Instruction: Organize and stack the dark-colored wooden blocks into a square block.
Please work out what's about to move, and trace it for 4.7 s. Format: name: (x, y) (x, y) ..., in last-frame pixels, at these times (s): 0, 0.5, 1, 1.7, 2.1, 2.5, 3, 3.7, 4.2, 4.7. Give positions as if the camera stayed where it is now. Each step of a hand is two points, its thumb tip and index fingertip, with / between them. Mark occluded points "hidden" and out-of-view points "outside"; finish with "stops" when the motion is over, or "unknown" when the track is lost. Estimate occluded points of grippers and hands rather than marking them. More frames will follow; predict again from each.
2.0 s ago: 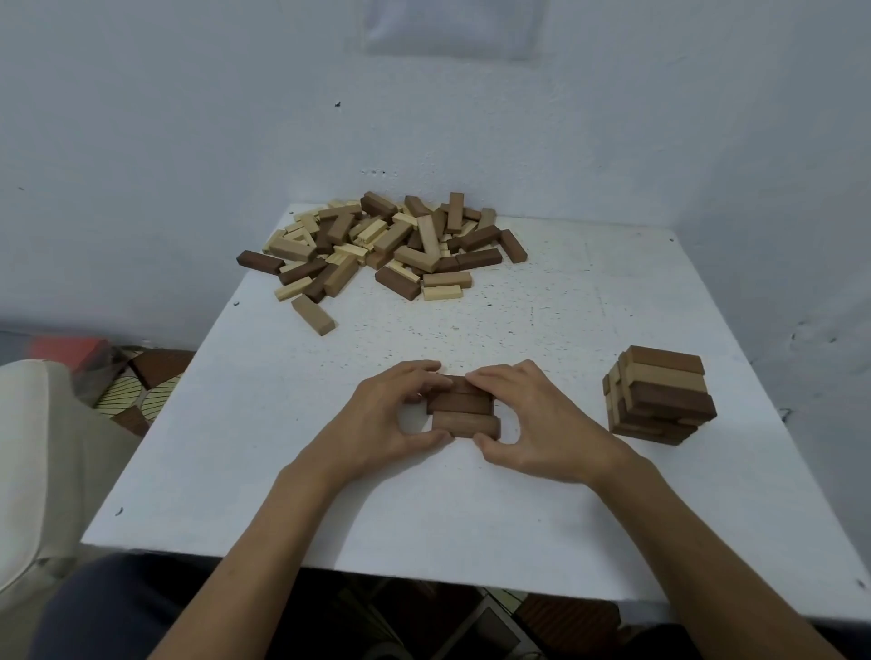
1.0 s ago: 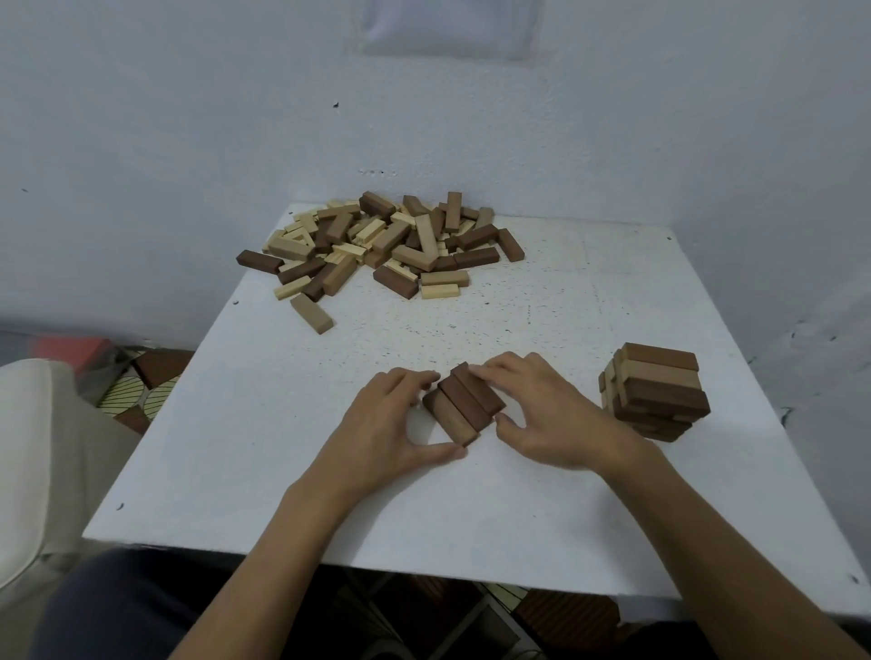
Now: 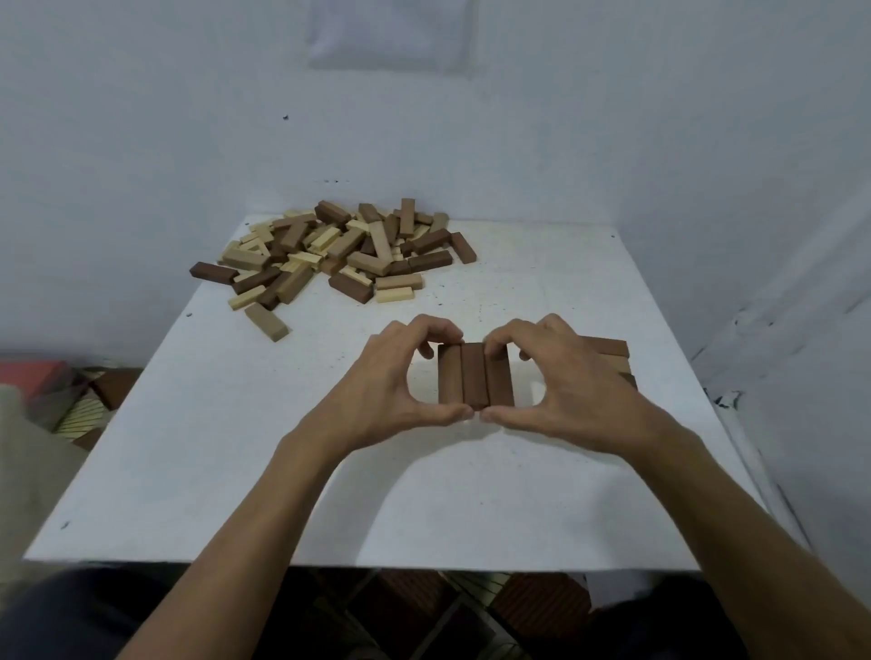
row of three brown wooden blocks: (474, 374) (604, 352) stops
reddish-brown wooden block: (463, 246) (463, 246) (463, 246) (463, 246) (465, 242) (474, 254) (463, 297) (451, 389) (449, 410) (446, 407)
dark brown wooden block: (429, 260) (429, 260) (429, 260) (429, 260) (439, 256) (452, 265) (445, 314) (432, 405) (431, 406) (425, 406)
dark brown wooden block: (431, 240) (431, 240) (431, 240) (431, 240) (439, 235) (449, 251) (436, 302) (411, 397) (411, 401) (406, 403)
tan wooden block: (399, 282) (399, 282) (399, 282) (399, 282) (397, 284) (395, 286) (393, 288) (392, 306) stops
left hand: (471, 413)/(463, 340) (603, 385)/(594, 317) (603, 384)/(594, 321) (488, 303)/(484, 277) (431, 256)/(434, 232) (446, 265)/(453, 250) (446, 320)/(440, 305) (421, 432)/(425, 394) (423, 431)/(424, 393) (454, 432)/(397, 380)
right hand: (482, 414)/(484, 356) (614, 390)/(617, 326) (622, 390)/(617, 334) (524, 282)/(516, 253) (473, 254)/(455, 245) (480, 259)/(470, 265) (480, 304)/(470, 309) (455, 417)/(443, 405) (444, 434)/(437, 393) (465, 396)/(401, 378)

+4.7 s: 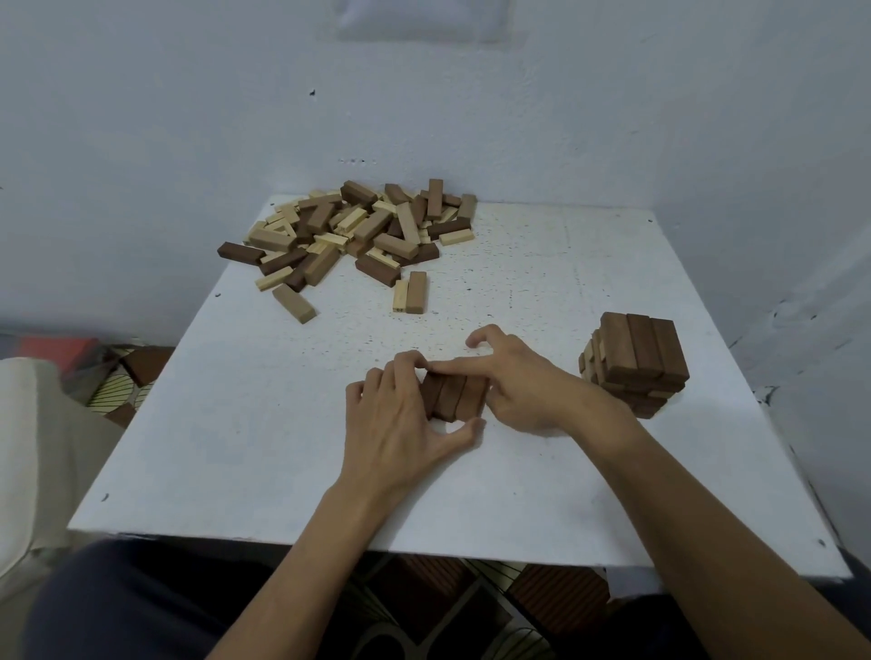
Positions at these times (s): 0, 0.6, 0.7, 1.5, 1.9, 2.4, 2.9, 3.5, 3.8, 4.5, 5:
reddish-brown wooden block: (472, 396) (461, 419) (461, 418) (650, 357) (659, 355) stops
dark brown wooden block: (450, 395) (460, 399) (460, 399) (647, 335) stops
dark brown wooden block: (431, 391) (460, 381) (459, 381) (643, 315) stops
dark brown wooden block: (377, 269) (377, 269) (377, 269) (377, 269) (377, 269) (377, 269) (377, 269) (381, 275) (374, 284) (400, 306) (387, 308)
dark brown wooden block: (425, 252) (425, 252) (425, 252) (425, 252) (425, 252) (425, 252) (425, 252) (419, 259) (434, 276) (427, 288) (413, 288)
pale yellow wooden block: (400, 294) (400, 294) (400, 294) (400, 294) (400, 294) (400, 294) (400, 294) (400, 294) (399, 313) (412, 339) (414, 345)
left hand: (481, 422)/(423, 367) (445, 433)/(441, 389) (446, 433)/(440, 388) (633, 374)/(633, 296) (640, 369)/(639, 298) (595, 357)/(585, 292) (372, 304)/(381, 279) (368, 293)/(384, 272) (368, 300)/(383, 284) (370, 312)/(395, 295) (389, 316)/(396, 270)
right hand: (492, 385)/(427, 365) (466, 431)/(470, 382) (466, 430)/(471, 380) (661, 376)/(667, 316) (669, 370)/(673, 313) (637, 356)/(628, 293) (449, 297)/(431, 274) (450, 277)/(434, 250) (437, 285)/(444, 280) (418, 303)/(416, 289) (399, 316)/(406, 300)

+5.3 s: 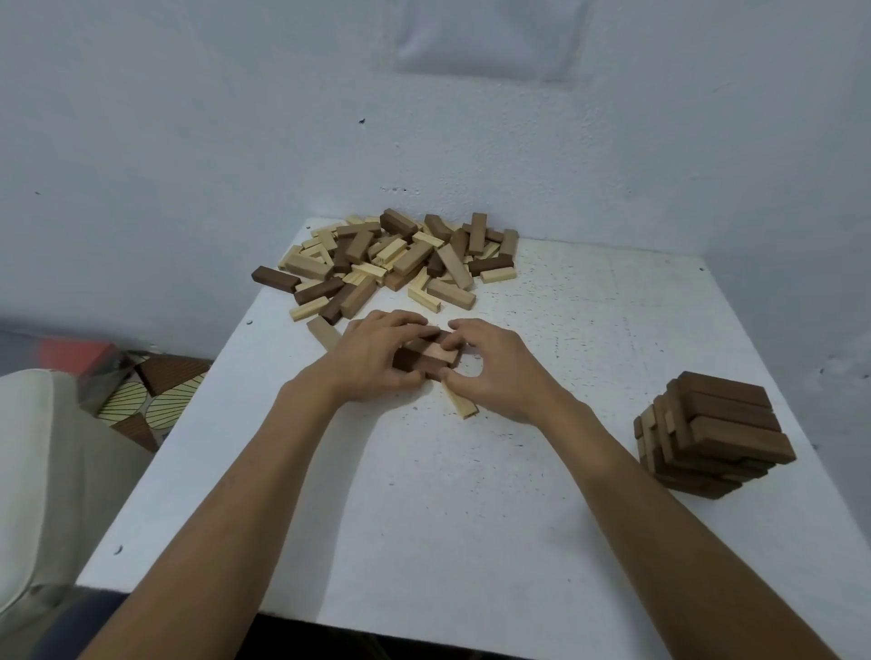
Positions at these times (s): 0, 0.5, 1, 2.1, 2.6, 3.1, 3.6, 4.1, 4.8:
dark brown wooden block: (419, 363) (424, 381) (436, 388) (484, 475) (484, 476) (474, 467) (468, 462) (467, 455) (714, 402)
tan wooden block: (431, 351) (433, 364) (443, 372) (486, 453) (484, 453) (484, 447) (489, 452) (491, 457) (747, 407)
dark brown wooden block: (445, 339) (439, 350) (442, 356) (486, 433) (485, 434) (487, 428) (513, 453) (517, 457) (785, 411)
pale yellow wooden block: (461, 401) (476, 361) hidden (487, 361) stops
left hand: (426, 373)/(436, 327) (432, 389)/(434, 346) (442, 400)/(436, 356) (469, 494)/(447, 400) (479, 491)/(443, 406) (456, 465)/(434, 381) (485, 515)/(464, 415) (482, 497)/(488, 414) (746, 451)/(741, 336)
right hand: (440, 371)/(442, 345) (475, 363)/(479, 333) (450, 399)/(454, 353) (504, 502)/(538, 410) (485, 503)/(529, 417) (503, 473)/(499, 405) (503, 496)/(497, 401) (491, 501)/(485, 423) (764, 457)/(753, 349)

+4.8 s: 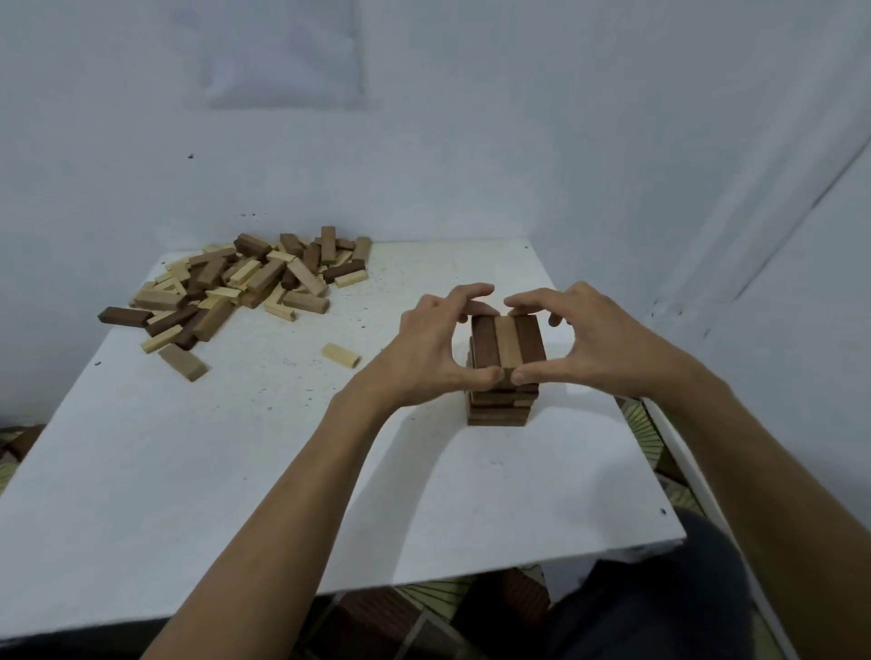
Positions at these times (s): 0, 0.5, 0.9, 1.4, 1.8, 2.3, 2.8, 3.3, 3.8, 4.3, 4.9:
grayish tan wooden block: (182, 362) (182, 362) (182, 362) (182, 362) (182, 362) (182, 362) (182, 362) (224, 369) (273, 402) (305, 431) (320, 431)
tan wooden block: (214, 320) (214, 320) (214, 320) (219, 315) (223, 311) (264, 358) (286, 387) (284, 377) (289, 389) (306, 414) (321, 414)
tan wooden block: (305, 302) (305, 302) (305, 302) (305, 302) (307, 305) (294, 361) (309, 382) (306, 372) (307, 381) (306, 398) (321, 398)
left hand: (499, 374)/(492, 290) (508, 377)/(499, 290) (425, 348)/(417, 292) (229, 337)/(231, 314) (215, 334)/(227, 324) (261, 380)/(264, 365) (239, 385)/(256, 371) (221, 367)/(225, 363) (261, 397)/(271, 380) (293, 446)/(298, 384) (306, 444)/(306, 388)
right hand: (512, 376)/(503, 298) (517, 376)/(510, 306) (437, 319)/(433, 268) (319, 311)/(307, 290) (317, 312)/(305, 299) (311, 370)/(292, 362) (295, 410)/(292, 385) (295, 398)/(293, 375) (283, 423)/(290, 387) (315, 443)/(301, 404) (326, 442)/(314, 400)

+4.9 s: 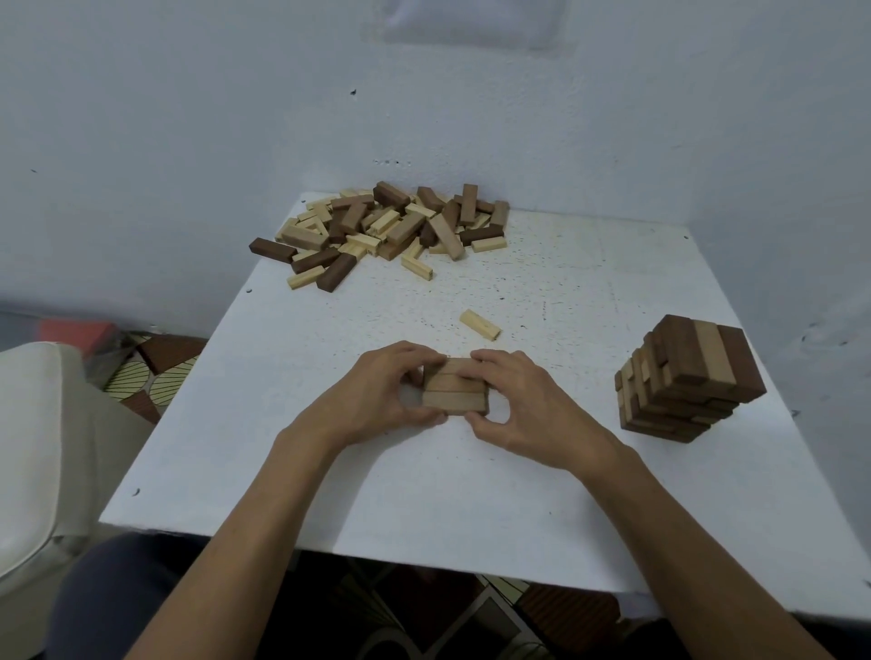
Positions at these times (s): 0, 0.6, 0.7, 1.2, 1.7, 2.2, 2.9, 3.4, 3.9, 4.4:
grayish tan wooden block: (455, 401) (490, 387) (521, 372) (715, 359) (717, 365) stops
tan wooden block: (456, 384) (491, 367) (524, 352) (729, 336) (727, 343) (723, 342) stops
tan wooden block: (456, 367) (489, 344) (518, 328) (708, 313) (711, 322) stops
dark brown wooden block: (336, 272) (336, 272) (336, 272) (336, 272) (336, 272) (339, 268) (343, 261) (378, 280) (409, 315) (448, 348)
dark brown wooden block: (482, 234) (482, 234) (482, 234) (482, 234) (482, 234) (482, 234) (473, 236) (483, 258) (525, 301) (482, 353)
pale yellow wooden block: (489, 244) (489, 244) (489, 244) (489, 244) (489, 244) (489, 244) (484, 261) (480, 274) (504, 294) (504, 294)
left hand: (447, 414)/(449, 355) (476, 401)/(482, 315) (506, 391)/(513, 296) (712, 372)/(711, 283) (715, 378)/(708, 298) (624, 330)/(596, 275) (346, 279)/(344, 261) (363, 288)/(380, 272) (404, 323)/(411, 305) (480, 375)/(458, 330)
right hand: (465, 415)/(455, 369) (503, 401)/(497, 337) (535, 390)/(530, 315) (737, 379)/(742, 289) (741, 387)/(740, 303) (627, 306)/(618, 253) (480, 252)/(472, 231) (492, 252)/(490, 250) (523, 296)/(531, 301) (504, 334)/(499, 349)

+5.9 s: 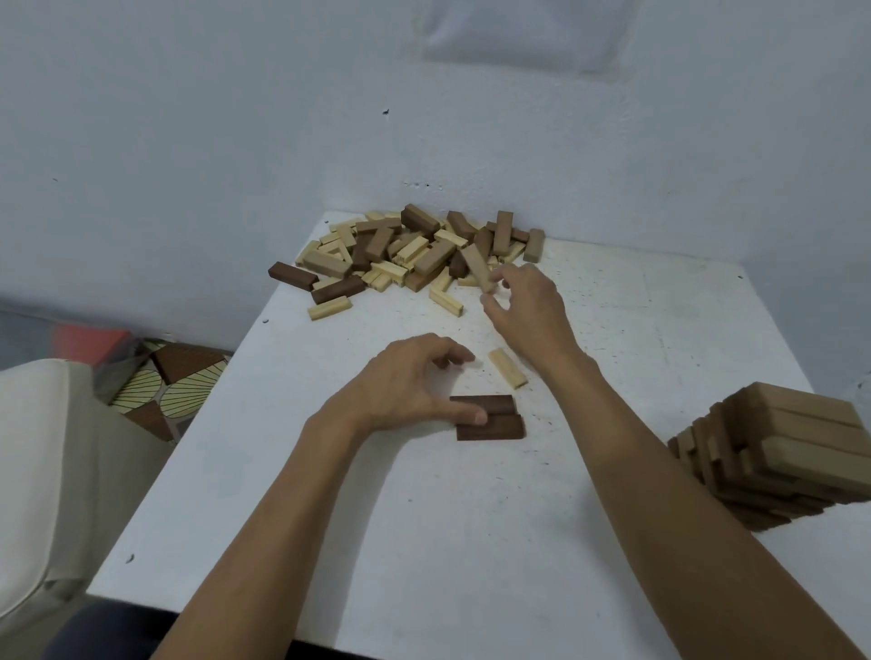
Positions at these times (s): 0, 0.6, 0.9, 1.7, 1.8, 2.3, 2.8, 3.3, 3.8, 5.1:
dark brown wooden block: (483, 406) (478, 402) (474, 409) (477, 415) (478, 418) (564, 428) (820, 427) (839, 410) (834, 420) (826, 418)
dark brown wooden block: (490, 429) (484, 423) (476, 433) (480, 443) (481, 446) (576, 475) outside outside outside outside
tan wooden block: (478, 268) (474, 301) (470, 377) (476, 390) (476, 393) (548, 387) (772, 375) (769, 364) (756, 382) (741, 392)
left hand: (485, 411)/(474, 357) (477, 433)/(471, 392) (466, 443)/(453, 399) (465, 448)/(462, 387) (462, 453)/(462, 390) (545, 481)/(549, 373) (786, 477)/(798, 360) outside/(828, 365) outside/(796, 372) (815, 478)/(802, 366)
right hand: (485, 292)/(490, 277) (498, 317)/(493, 309) (500, 390)/(491, 385) (485, 448)/(478, 399) (490, 449)/(477, 404) (575, 471)/(567, 402) (836, 486)/(843, 399) outside outside/(859, 413) (849, 470)/(847, 389)

